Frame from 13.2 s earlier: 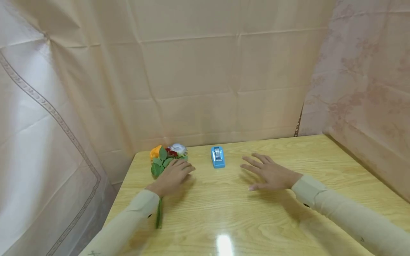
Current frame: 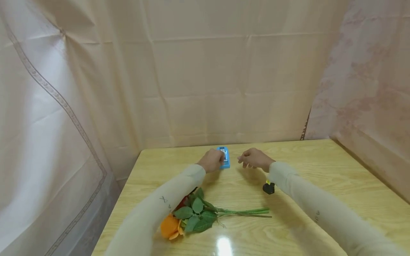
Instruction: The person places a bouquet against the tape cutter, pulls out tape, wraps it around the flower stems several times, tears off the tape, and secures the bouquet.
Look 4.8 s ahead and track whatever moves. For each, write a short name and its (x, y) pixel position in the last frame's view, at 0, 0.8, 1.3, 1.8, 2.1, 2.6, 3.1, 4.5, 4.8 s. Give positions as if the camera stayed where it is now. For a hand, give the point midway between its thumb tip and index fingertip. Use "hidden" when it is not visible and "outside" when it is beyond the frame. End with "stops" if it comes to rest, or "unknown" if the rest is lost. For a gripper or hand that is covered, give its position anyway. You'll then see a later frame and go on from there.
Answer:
strip of clear tape: hidden hidden hidden hidden hidden (224, 159) (226, 164) (228, 177) (229, 178)
right hand: (239, 160) (231, 156) (227, 160) (226, 160) (227, 158) (228, 161) (229, 168) (233, 184) (234, 186)

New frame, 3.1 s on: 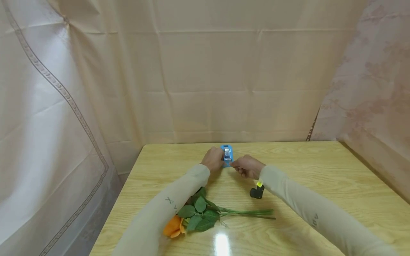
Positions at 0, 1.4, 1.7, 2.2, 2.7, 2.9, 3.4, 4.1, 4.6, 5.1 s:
strip of clear tape: (229, 163) (232, 176) (232, 177) (232, 179) (233, 182) (232, 185) (235, 195) (236, 201) (235, 204) (237, 205)
right hand: (233, 167) (237, 183) (238, 186) (238, 187) (239, 190) (237, 194) (241, 202) (242, 206) stops

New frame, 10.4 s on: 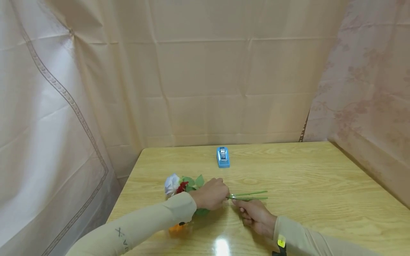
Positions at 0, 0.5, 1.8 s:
right hand: (234, 203) (232, 202) (234, 192)

